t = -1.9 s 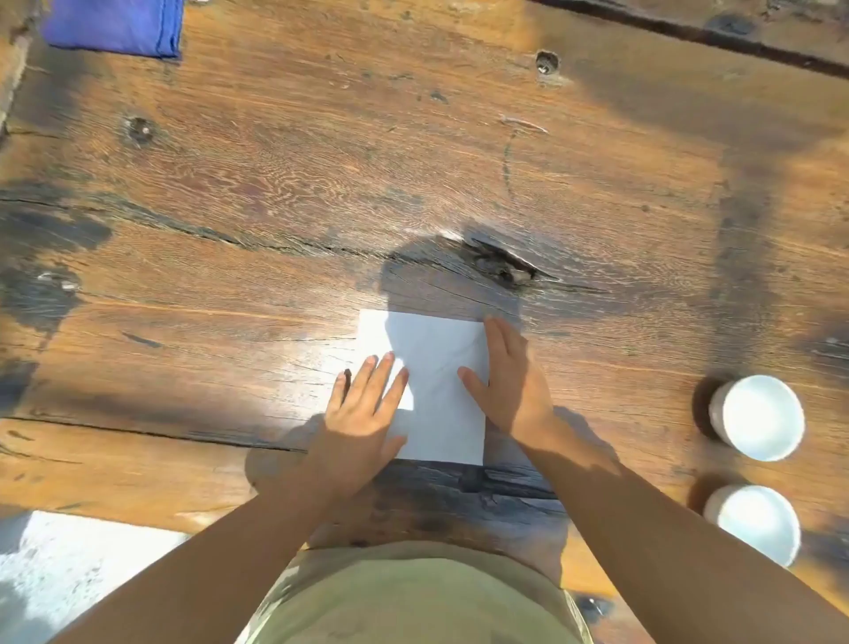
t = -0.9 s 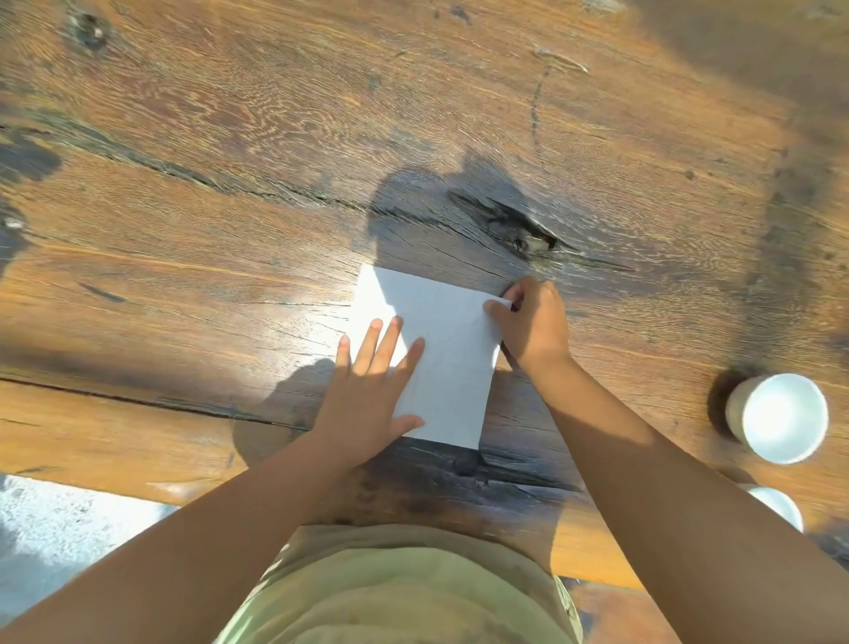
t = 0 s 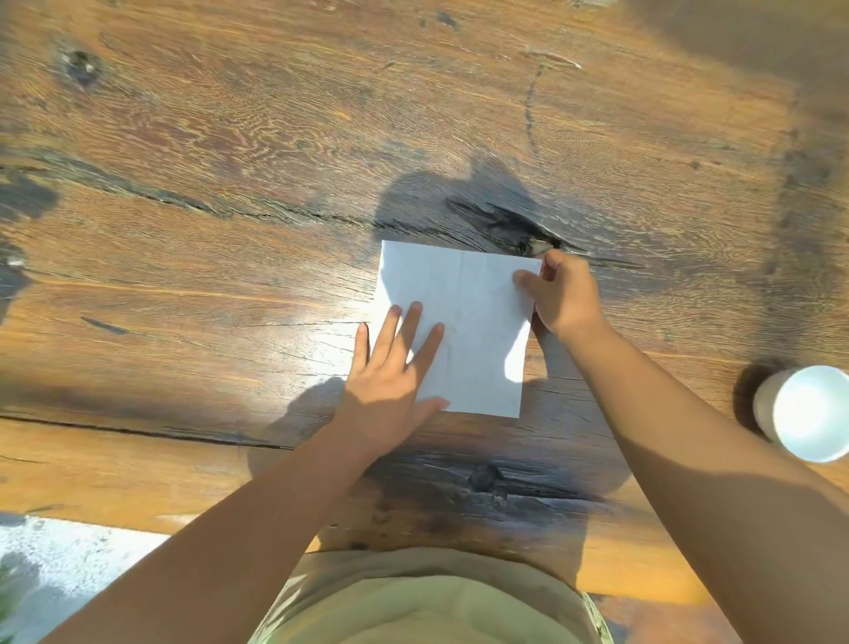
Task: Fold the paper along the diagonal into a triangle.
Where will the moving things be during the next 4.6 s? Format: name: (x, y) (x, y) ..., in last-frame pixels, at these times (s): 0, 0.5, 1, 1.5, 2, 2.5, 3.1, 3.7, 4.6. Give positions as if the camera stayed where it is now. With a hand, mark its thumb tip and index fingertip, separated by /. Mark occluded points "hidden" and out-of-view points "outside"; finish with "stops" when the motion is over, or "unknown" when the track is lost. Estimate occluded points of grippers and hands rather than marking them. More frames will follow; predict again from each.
white sheet of paper: (454, 328) (454, 318) (444, 325) (418, 328) (429, 335) (427, 336) (427, 336) (424, 335) (420, 334)
left hand: (442, 399)/(434, 324) (421, 406)/(428, 349) (440, 391)/(446, 335) (416, 402)/(415, 350) (381, 432)/(386, 379) (373, 435)/(382, 387) (361, 438)/(382, 394) stops
right hand: (518, 273)/(541, 285) (517, 257)/(536, 273) (486, 288)/(489, 297) (424, 353)/(427, 353) (409, 373)/(410, 364) (386, 385)/(402, 362) (399, 377)/(397, 361) (413, 375)/(412, 365) (393, 381)/(398, 380)

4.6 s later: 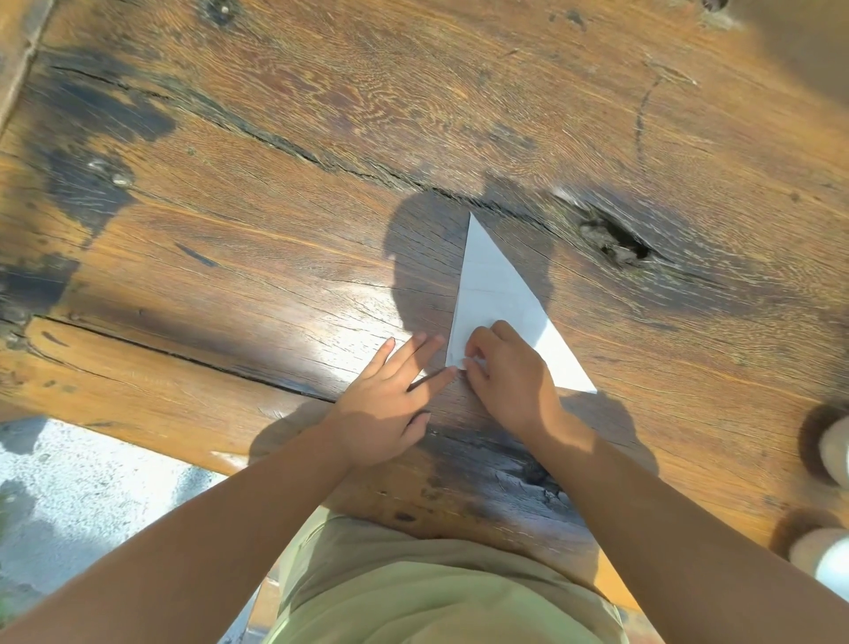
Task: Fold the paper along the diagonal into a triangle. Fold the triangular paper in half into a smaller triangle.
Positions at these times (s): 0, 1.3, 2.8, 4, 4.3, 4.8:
white sheet of paper: (501, 316) (501, 316) (507, 325) (502, 314) (502, 315) (481, 313)
left hand: (421, 406)/(451, 364) (416, 402)/(448, 371) (501, 295)/(509, 244) (476, 345)/(480, 292) (479, 349)/(484, 290) (449, 336)/(437, 272)
right hand: (469, 357)/(473, 357) (476, 345)/(479, 350) (585, 349)/(580, 337) (488, 354)/(495, 288) (498, 351)/(526, 286) (548, 347)/(576, 291)

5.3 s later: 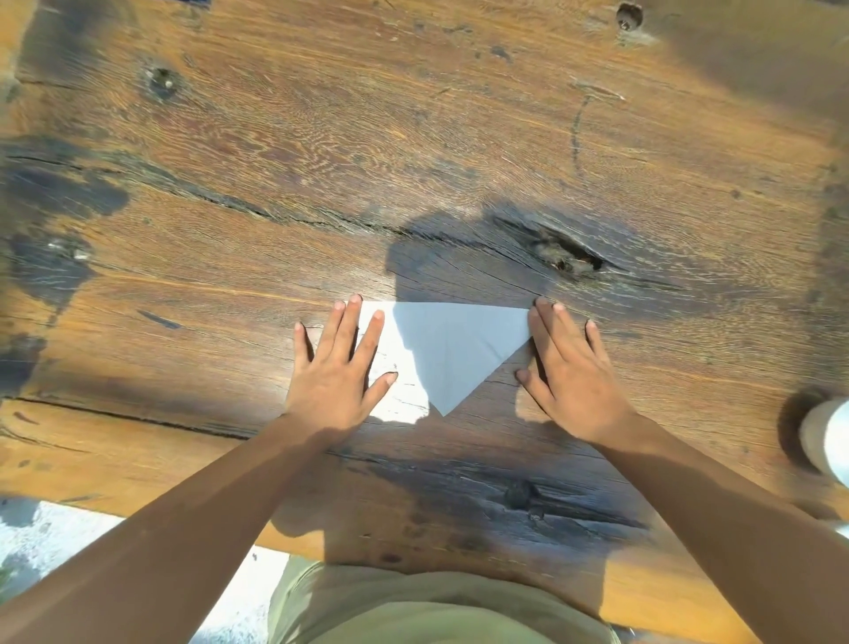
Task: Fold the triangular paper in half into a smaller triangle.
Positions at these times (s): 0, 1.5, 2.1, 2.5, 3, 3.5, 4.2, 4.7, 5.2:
white sheet of paper: (440, 345) (459, 332) (474, 310) (484, 305) (461, 306) (445, 328) (442, 339) (441, 342) (455, 343)
left hand: (391, 369)/(374, 310) (446, 406)/(459, 356) (450, 375)/(472, 332) (450, 377)/(473, 337) (451, 378)/(470, 337) (407, 412)/(427, 369) (394, 423)/(414, 391) (395, 411)/(402, 397) (429, 369)/(436, 329)
right hand: (521, 367)/(535, 311) (512, 307)/(520, 323) (541, 309)/(553, 319) (545, 311)/(557, 320) (505, 330)/(501, 323) (457, 365)/(454, 356) (447, 393)/(437, 380) (453, 399)/(437, 383) (476, 374)/(470, 380)

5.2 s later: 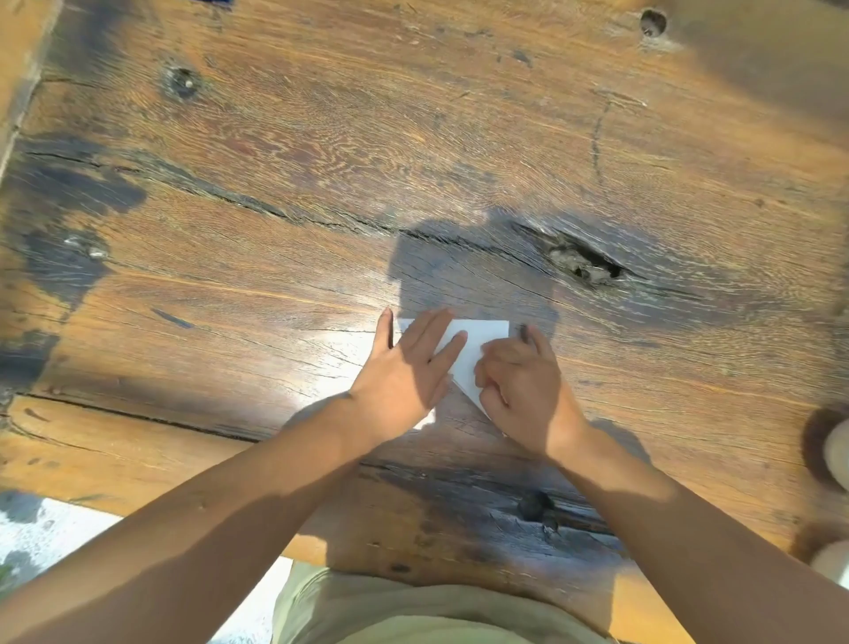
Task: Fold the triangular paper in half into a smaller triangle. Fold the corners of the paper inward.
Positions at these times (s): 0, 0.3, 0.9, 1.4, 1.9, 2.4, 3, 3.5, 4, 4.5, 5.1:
left hand: (444, 374)/(452, 334) (460, 381)/(457, 328) (428, 390)/(421, 332) (423, 393)/(418, 337) (427, 389)/(420, 335) (447, 413)/(438, 359) (456, 419)/(472, 385) (448, 405)/(472, 353) (447, 403)/(474, 349) (462, 394)/(474, 343) (423, 392)/(437, 339)
right hand: (493, 380)/(486, 387) (477, 379)/(475, 326) (475, 382)/(484, 329) (437, 388)/(441, 330) (498, 365)/(506, 324) (515, 357)/(530, 327) (510, 317)/(525, 281) (520, 306)/(524, 293) (523, 286)/(517, 292) (515, 297)/(520, 301) (482, 375)/(480, 363)

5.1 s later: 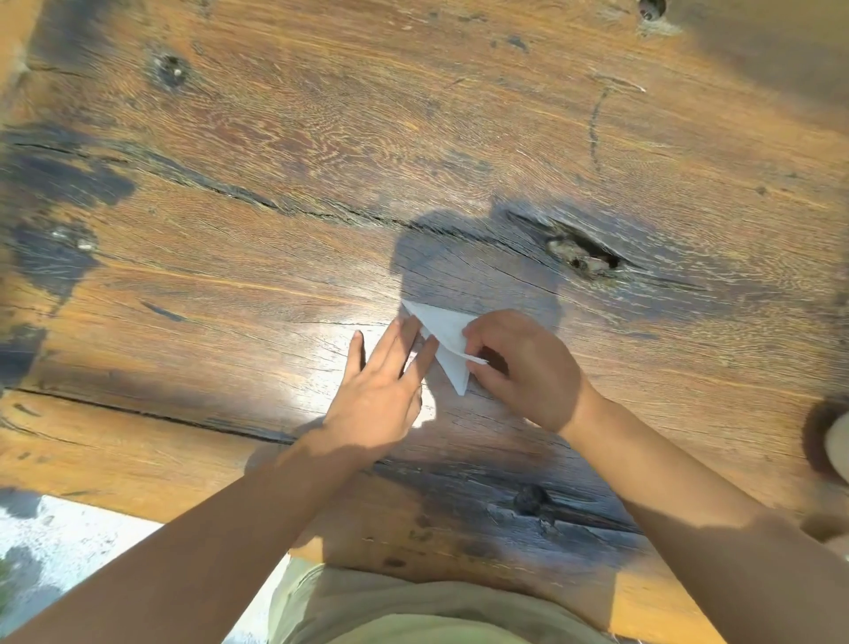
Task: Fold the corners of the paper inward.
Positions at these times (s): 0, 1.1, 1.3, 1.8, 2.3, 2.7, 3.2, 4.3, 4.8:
left hand: (415, 386)/(429, 331) (407, 390)/(418, 351) (403, 375)/(418, 335) (408, 390)/(440, 346) (416, 358)/(428, 345) (432, 336)/(422, 314) (433, 336)/(431, 329) (398, 369)/(417, 355) (423, 400)/(417, 346)
right hand: (474, 367)/(473, 356) (460, 374)/(471, 350) (466, 369)/(471, 354) (484, 361)/(489, 350) (479, 346)/(485, 329) (476, 343)/(486, 330) (477, 343)/(488, 328) (473, 322)/(474, 315) (476, 292)/(435, 319)

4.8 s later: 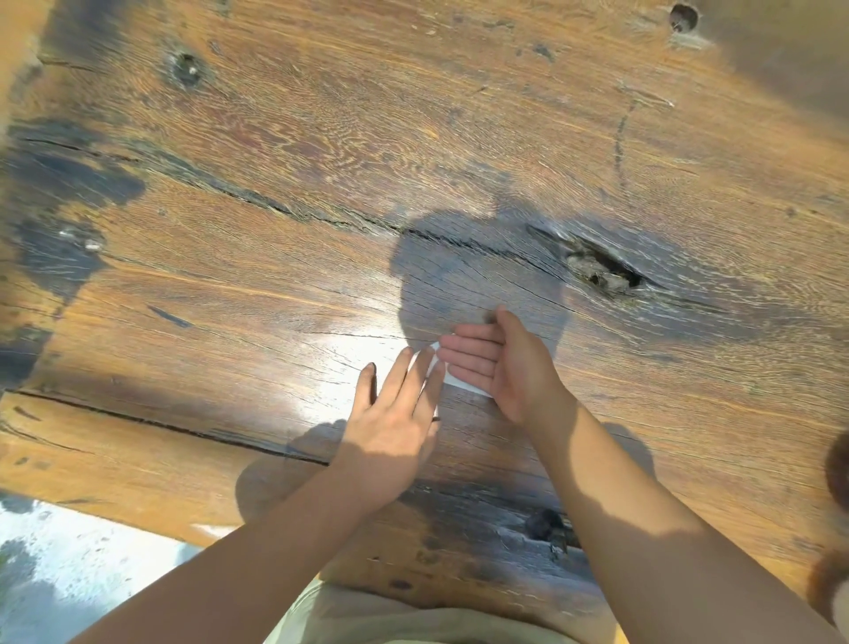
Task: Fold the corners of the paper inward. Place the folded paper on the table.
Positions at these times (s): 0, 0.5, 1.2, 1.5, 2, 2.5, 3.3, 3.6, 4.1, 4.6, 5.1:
white sheet of paper: (462, 367) (455, 367) (460, 357) (458, 358) (465, 358) (460, 354) (463, 386) (471, 374) (510, 331) (766, 325) outside
left hand: (436, 417)/(431, 361) (428, 427)/(424, 372) (425, 426)/(420, 367) (434, 363)/(434, 324) (451, 315)/(424, 270) (427, 316)/(428, 292) (439, 364)/(443, 358) (452, 367)/(450, 376) (474, 332)/(474, 339) (664, 308)/(676, 314) outside
right hand: (494, 308)/(451, 334) (512, 299)/(454, 338) (507, 327)/(455, 370) (524, 319)/(460, 368) (512, 332)/(461, 371) (499, 348)/(473, 362) (480, 369)/(481, 362) (477, 358)/(479, 345) (539, 334)/(549, 337) (841, 330)/outside outside

